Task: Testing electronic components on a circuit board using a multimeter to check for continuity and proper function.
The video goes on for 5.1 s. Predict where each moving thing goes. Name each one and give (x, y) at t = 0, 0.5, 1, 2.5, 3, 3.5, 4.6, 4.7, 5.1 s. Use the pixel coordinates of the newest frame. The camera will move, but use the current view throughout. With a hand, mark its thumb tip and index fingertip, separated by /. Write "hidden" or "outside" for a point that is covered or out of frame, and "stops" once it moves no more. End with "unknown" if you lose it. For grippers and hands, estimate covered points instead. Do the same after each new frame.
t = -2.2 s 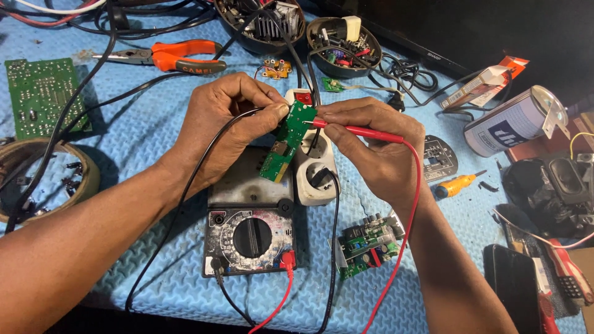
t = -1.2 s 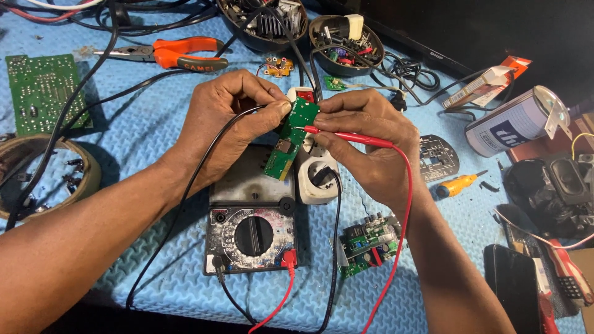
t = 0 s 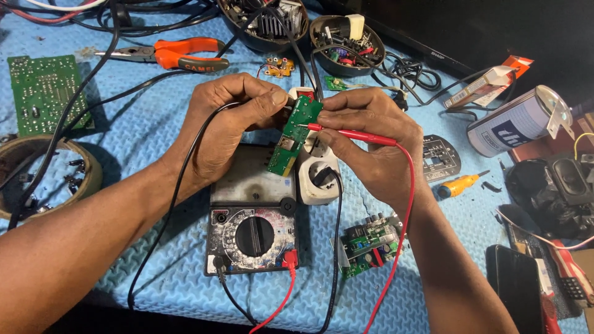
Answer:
red multimeter probe: (353, 135) (352, 134) (352, 135) (345, 142) stops
black multimeter probe: (242, 103) (242, 104) (244, 104) (255, 103) stops
right hand: (319, 133)/(319, 120) (320, 131)/(319, 122) (319, 132)/(319, 123) (310, 144)/(313, 134) (309, 141)/(310, 131) (308, 141)/(310, 131) (312, 143)/(315, 130) (312, 145)/(314, 132) (309, 144)/(310, 136)

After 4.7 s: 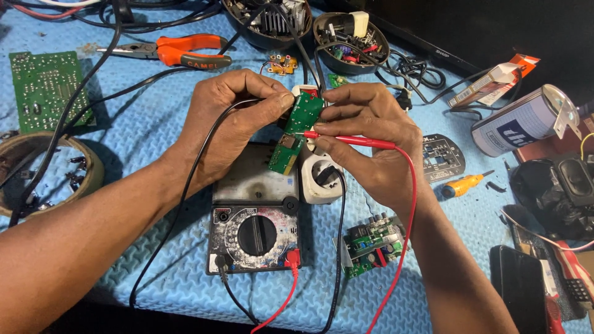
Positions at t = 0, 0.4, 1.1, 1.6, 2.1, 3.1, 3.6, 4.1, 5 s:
narrow green circuit board with USB port: (296, 133) (295, 133) (298, 135) (284, 108) stops
red multimeter probe: (349, 140) (346, 141) (353, 138) (362, 127) (357, 128) (356, 126) (356, 139) (345, 145) (332, 147)
black multimeter probe: (257, 100) (257, 100) (260, 100) (238, 82) stops
left hand: (290, 101)/(279, 106) (289, 101)/(279, 107) (293, 102)/(282, 108) (269, 74)/(260, 83) (262, 71)/(255, 80) (263, 74)/(258, 79) (265, 75)/(260, 78) (263, 74)/(257, 77) (266, 72)/(261, 81)
right hand: (315, 143)/(317, 130) (312, 142)/(313, 133) (315, 140)/(318, 129) (328, 121)/(331, 113) (325, 123)/(330, 116) (340, 123)/(338, 118) (337, 140)/(333, 137) (331, 145)/(338, 139) (325, 156)/(323, 141)

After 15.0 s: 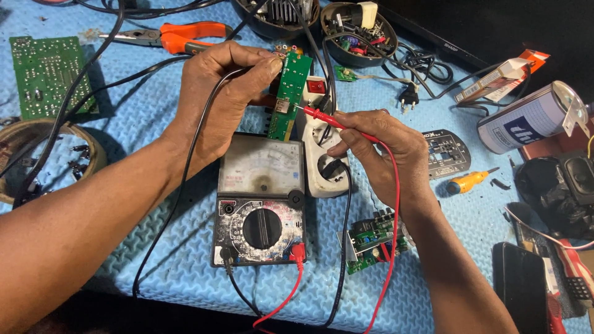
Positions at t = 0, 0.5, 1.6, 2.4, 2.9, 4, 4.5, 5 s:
narrow green circuit board with USB port: (289, 96) (290, 97) (290, 101) (260, 88) (253, 71) (382, 147) stops
red multimeter probe: (342, 124) (342, 126) (361, 129) (467, 89) (517, 70) (484, 195) (473, 208) (461, 220)
black multimeter probe: (241, 70) (243, 70) (246, 71) (217, 58) (208, 42) (323, 86) (280, 63) (285, 86)
left hand: (275, 63)/(269, 72) (276, 64)/(271, 70) (278, 67)/(270, 72) (262, 50)/(250, 58) (252, 36)/(236, 39) (371, 86)/(356, 91) (324, 57)/(313, 65) (332, 75)/(322, 86)
right hand: (343, 132)/(337, 118) (342, 133)/(336, 117) (368, 122)/(362, 128) (509, 76)/(457, 83) (517, 77)/(499, 59) (448, 196)/(457, 182) unknown

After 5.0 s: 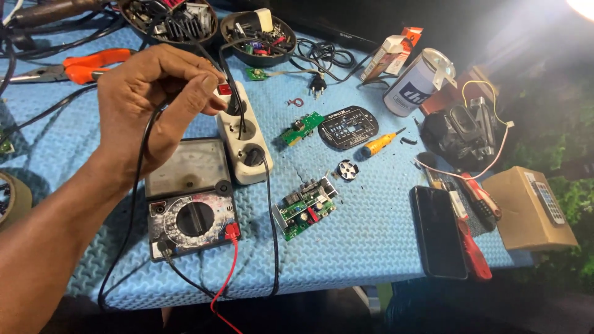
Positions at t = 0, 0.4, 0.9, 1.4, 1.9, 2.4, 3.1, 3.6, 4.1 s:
red multimeter probe: (363, 174) (359, 183) (355, 175) (346, 186) (395, 166) (319, 56) (318, 70) (311, 78) (320, 77)
black multimeter probe: (176, 94) (173, 92) (188, 100) (190, 103) (191, 106) (135, 67) (147, 74) (153, 77) (130, 68)
circuit board with metal heatsink: (306, 206) (306, 206) (304, 205) (306, 213) (339, 170) (241, 64) (239, 81) (235, 80) (241, 77)
left hand: (213, 77)/(210, 88) (218, 85)/(208, 86) (229, 97)/(222, 100) (231, 99)/(221, 103) (232, 104)/(225, 110) (169, 52)/(175, 64) (185, 64)/(178, 81) (193, 69)/(182, 70) (170, 53)/(173, 51)

